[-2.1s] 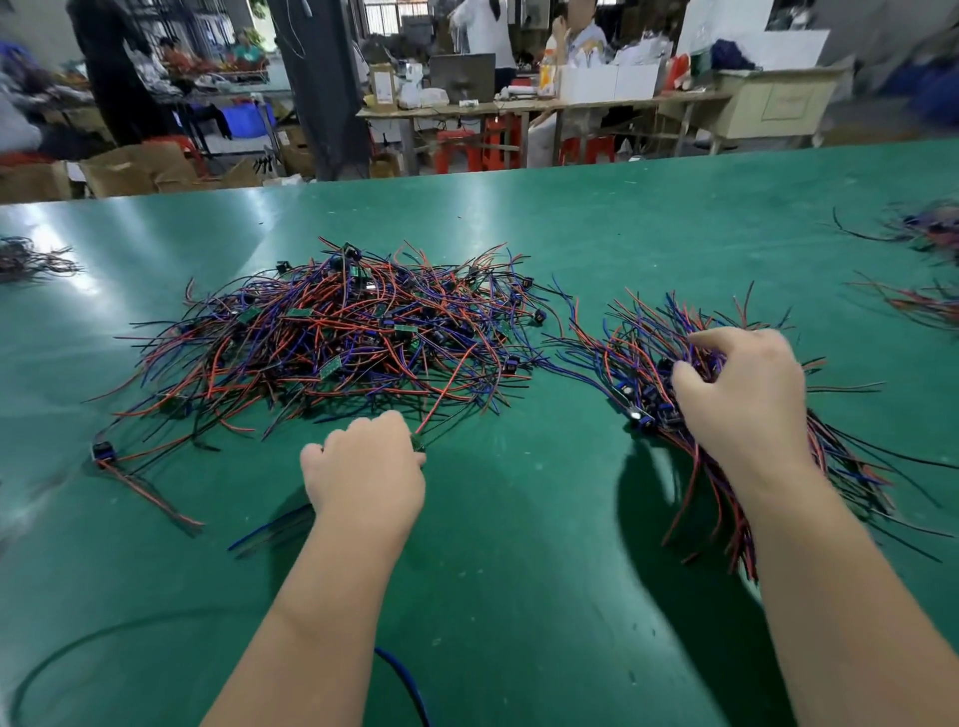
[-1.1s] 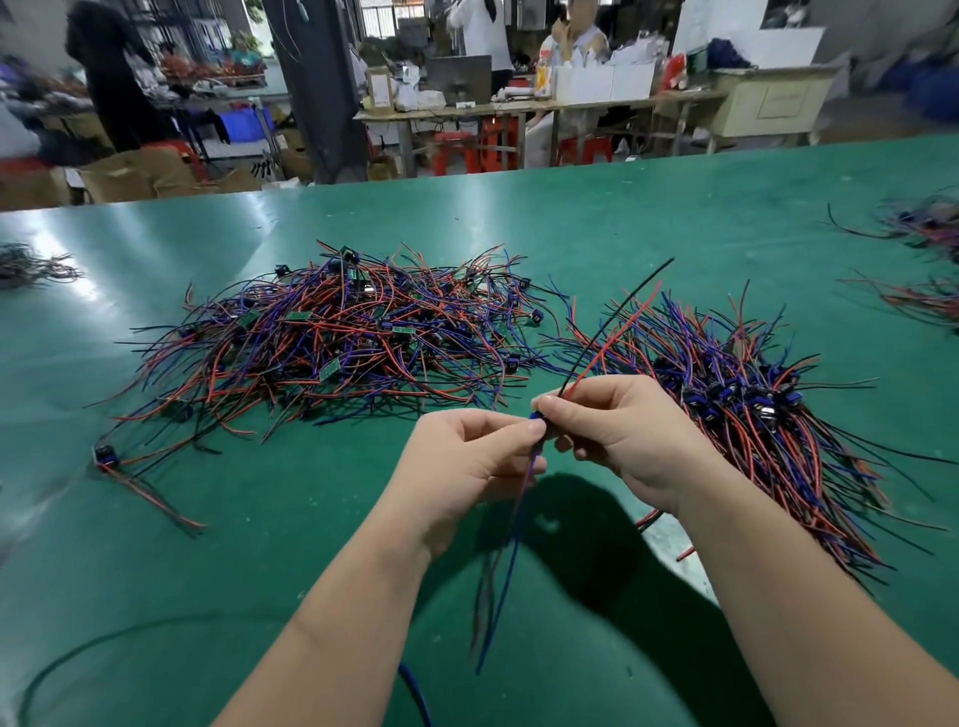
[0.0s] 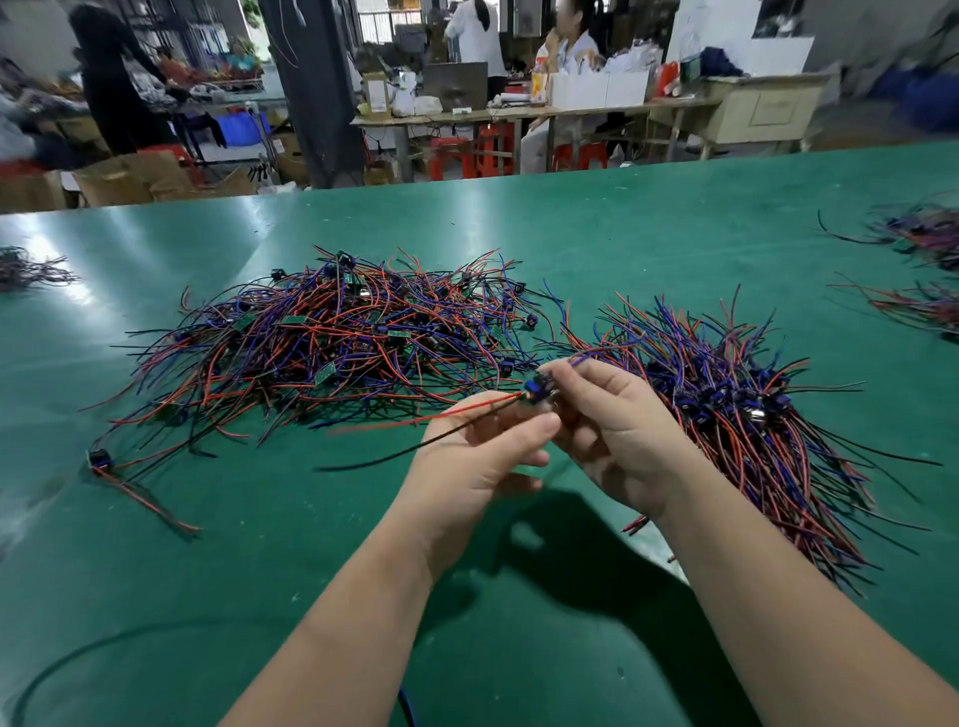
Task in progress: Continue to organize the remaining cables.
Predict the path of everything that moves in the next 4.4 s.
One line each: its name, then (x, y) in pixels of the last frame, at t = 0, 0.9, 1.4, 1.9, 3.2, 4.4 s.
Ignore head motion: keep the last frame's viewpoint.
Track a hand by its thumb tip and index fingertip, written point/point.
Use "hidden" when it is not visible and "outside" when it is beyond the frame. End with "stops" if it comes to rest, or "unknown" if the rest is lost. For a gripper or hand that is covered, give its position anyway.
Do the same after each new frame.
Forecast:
small circuit module with red, black and blue wires: (536, 390) (572, 489) (531, 432) (669, 369) hidden hidden
small circuit module with red, black and blue wires: hidden hidden hidden hidden (527, 407) (584, 480)
left hand: (559, 426)/(560, 412) (577, 502)/(557, 510) (539, 438)/(530, 450) (392, 408)/(392, 392) (514, 493)/(551, 444) (591, 499)/(577, 510)
right hand: (553, 375)/(539, 380) (583, 378)/(586, 384) (572, 360)/(577, 360) (667, 359)/(656, 362) (535, 383)/(509, 385) (644, 335)/(641, 344)

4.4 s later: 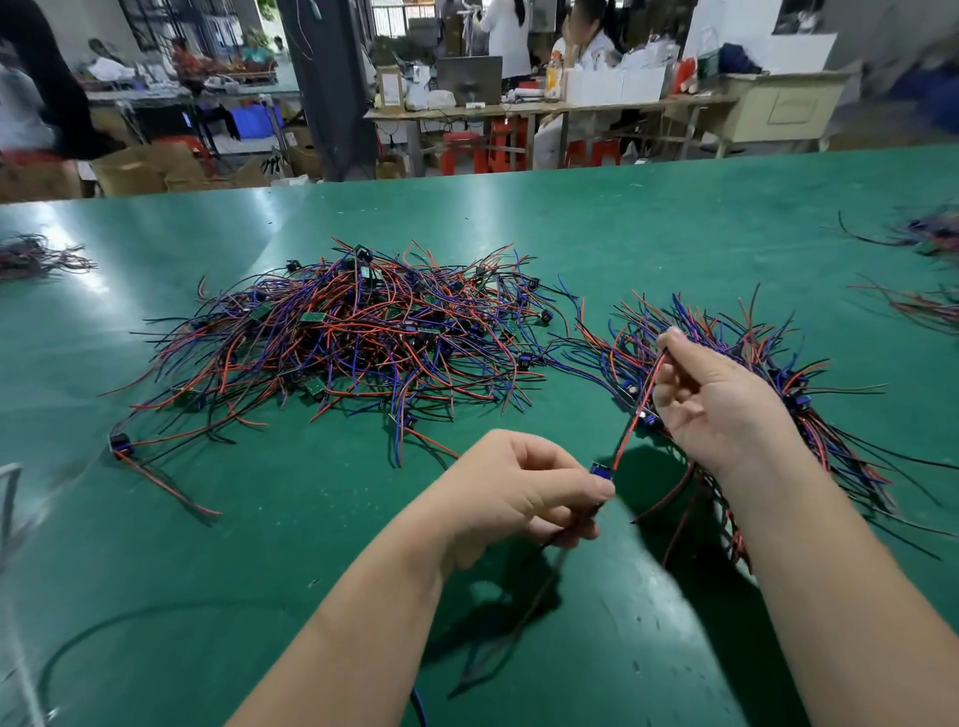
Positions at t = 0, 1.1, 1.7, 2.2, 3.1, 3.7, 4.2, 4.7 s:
small circuit module with red, black and blue wires: (601, 475) (544, 378) (576, 420) (604, 522) (564, 439) (672, 362) hidden hidden
small circuit module with red, black and blue wires: hidden hidden hidden hidden hidden (435, 412) (407, 330) (560, 362)
left hand: (609, 494)/(595, 504) (593, 401)/(546, 390) (576, 415)/(573, 428) (611, 509)/(608, 522) (552, 442)/(563, 433) (438, 420)/(438, 402) (411, 336)/(387, 316) (559, 422)/(554, 374)
right hand: (663, 332)/(660, 341) (586, 364)/(556, 358) (567, 383)/(554, 392) (627, 345)/(627, 355) (539, 411)/(540, 421) (650, 354)/(639, 345) (565, 397)/(551, 398) (541, 403)/(530, 401)

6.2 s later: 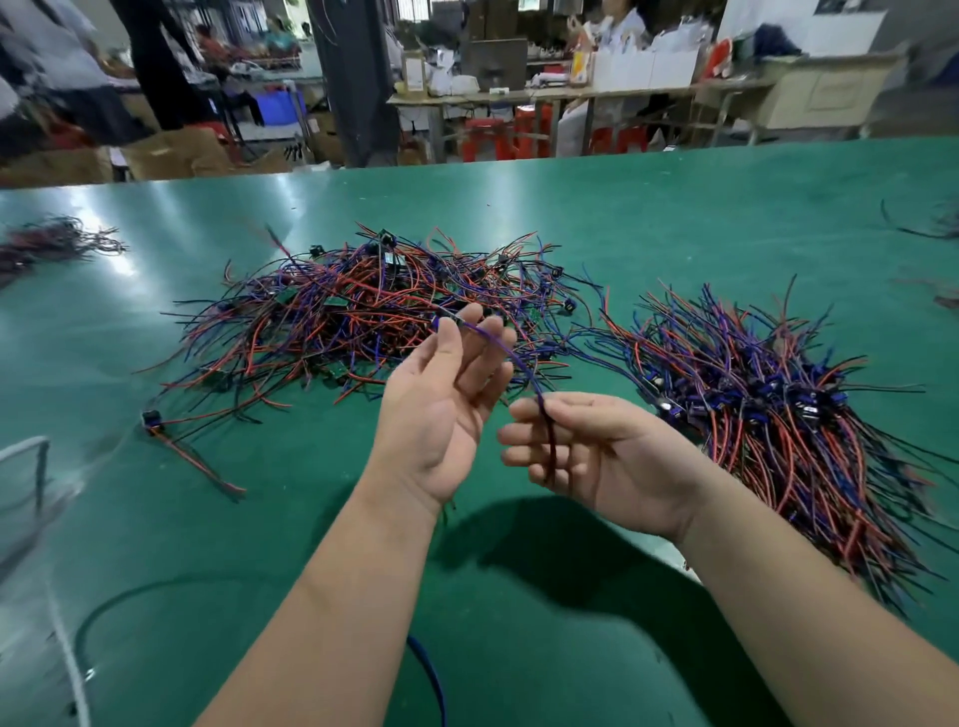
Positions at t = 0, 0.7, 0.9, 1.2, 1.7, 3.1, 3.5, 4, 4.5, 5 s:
small circuit module with red, black and blue wires: (447, 322) (570, 419) (568, 443) (562, 459) (568, 387) (590, 482) (585, 396) (694, 362) hidden hidden
small circuit module with red, black and blue wires: hidden hidden hidden hidden hidden hidden hidden (452, 405) (592, 379) (577, 411)
left hand: (450, 315)/(483, 308) (579, 404)/(575, 411) (588, 431)/(575, 434) (585, 442)/(570, 439) (557, 381)/(579, 375) (612, 463)/(599, 486) (537, 395)/(544, 425) (452, 408)/(472, 391) (579, 444)/(566, 397) (596, 437)/(567, 409)
right hand: (545, 406)/(513, 414) (582, 388)/(582, 394) (612, 355)/(623, 368) (680, 317)/(695, 328) (708, 312)/(661, 345) (758, 311)/(732, 318) (573, 394)/(572, 375) (667, 349)/(651, 341) (608, 357)/(584, 345) (568, 383)/(576, 397)

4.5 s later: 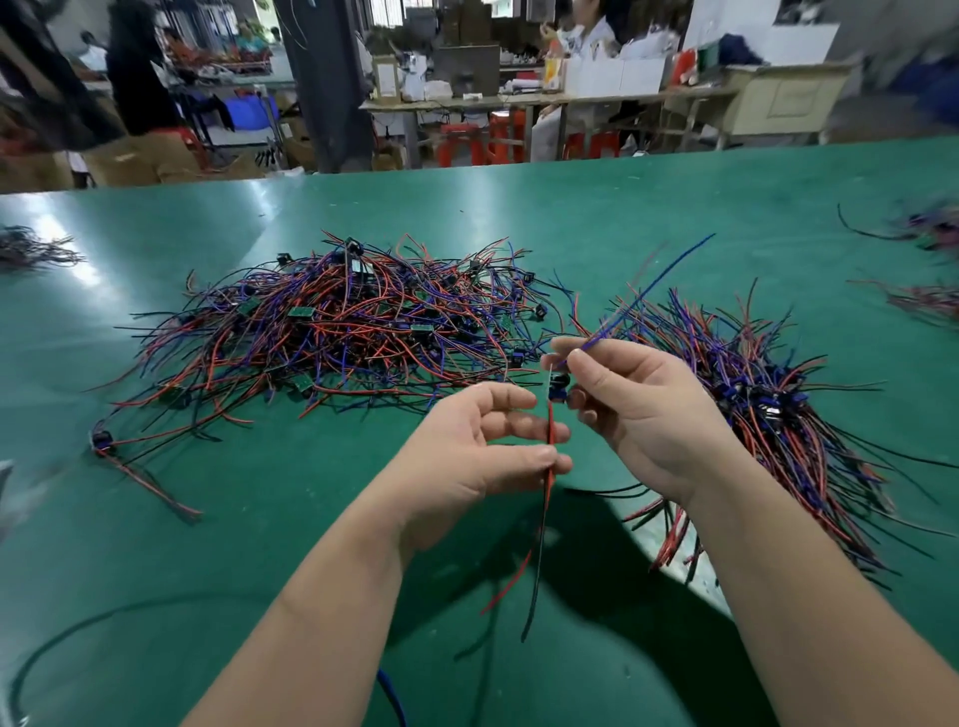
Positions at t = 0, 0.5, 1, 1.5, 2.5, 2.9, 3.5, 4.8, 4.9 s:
small circuit module with red, black and blue wires: (559, 387) (546, 419) (568, 484) (523, 401) (549, 402) (565, 452) (511, 397) hidden hidden
left hand: (547, 453)/(534, 406) (564, 446)/(536, 417) (572, 509)/(577, 484) (549, 420)/(539, 405) (570, 422)/(560, 428) (576, 476)/(559, 477) (533, 415)/(517, 415) (433, 384)/(426, 385) (427, 382)/(420, 383)
right hand: (573, 364)/(550, 352) (536, 391)/(545, 405) (637, 340)/(646, 339) (622, 351)/(610, 343) (550, 376)/(545, 364) (608, 340)/(604, 348) (577, 348)/(551, 359) (599, 371)/(591, 341) (598, 372)/(588, 345)

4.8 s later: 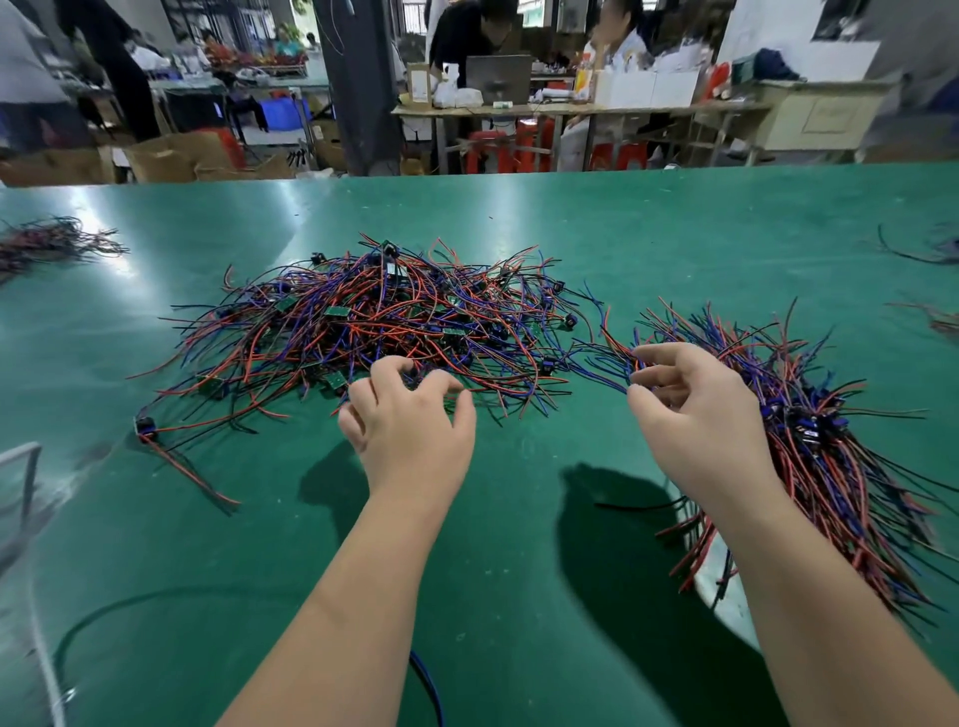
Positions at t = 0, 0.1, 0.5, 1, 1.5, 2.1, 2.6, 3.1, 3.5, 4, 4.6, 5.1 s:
small circuit module with red, black and blue wires: hidden hidden (449, 404) (514, 402) (575, 370) (596, 451) (601, 455) (608, 522) (618, 516) (581, 400) (597, 452) (603, 545)
left hand: (465, 389)/(457, 390) (459, 387)/(451, 387) (459, 390)/(468, 408) (643, 472)/(642, 453) (558, 387)/(574, 380) (609, 438)/(607, 454) (615, 432)/(634, 461) (621, 507)/(626, 531) (651, 495)/(672, 488) (610, 425)/(580, 393) (611, 445)/(594, 446) (619, 529)/(607, 533)
right hand: (633, 385)/(627, 355) (632, 387)/(623, 359) (618, 392)/(604, 378) (560, 400)/(549, 378) (657, 337)/(638, 335) (602, 380)/(600, 389) (605, 416)/(595, 414) (676, 342)/(705, 353) (735, 317)/(687, 355) (598, 381)/(574, 373) (585, 413)/(591, 420) (677, 347)/(690, 365)

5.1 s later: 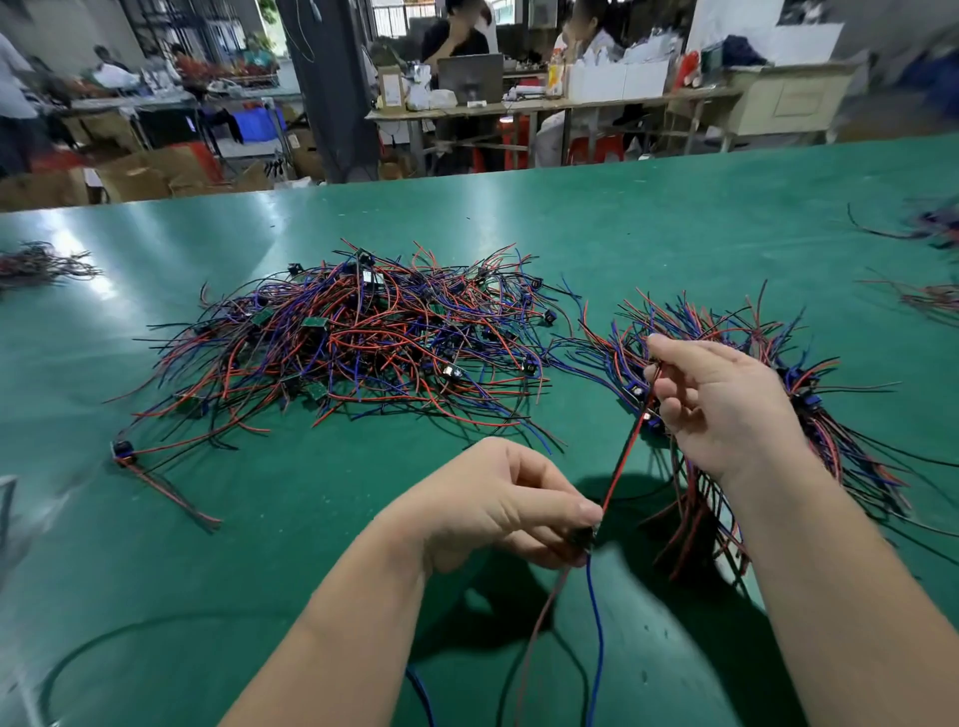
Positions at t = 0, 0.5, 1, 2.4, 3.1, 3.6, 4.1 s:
small circuit module with red, black and blue wires: (584, 537) (545, 438) (674, 323) hidden hidden hidden hidden
small circuit module with red, black and blue wires: hidden hidden hidden (494, 561) (491, 519) (517, 366) (546, 384)
left hand: (598, 520)/(585, 525) (550, 414)/(533, 427) (481, 414)/(488, 411) (425, 388)/(438, 333) (419, 397)/(447, 362) (535, 380)/(538, 399) (548, 406)/(564, 403)
right hand: (648, 337)/(661, 353) (529, 439)/(534, 414) (661, 336)/(659, 301) (494, 469)/(513, 473) (512, 530)/(518, 525) (520, 406)/(534, 413) (561, 365)/(528, 397)

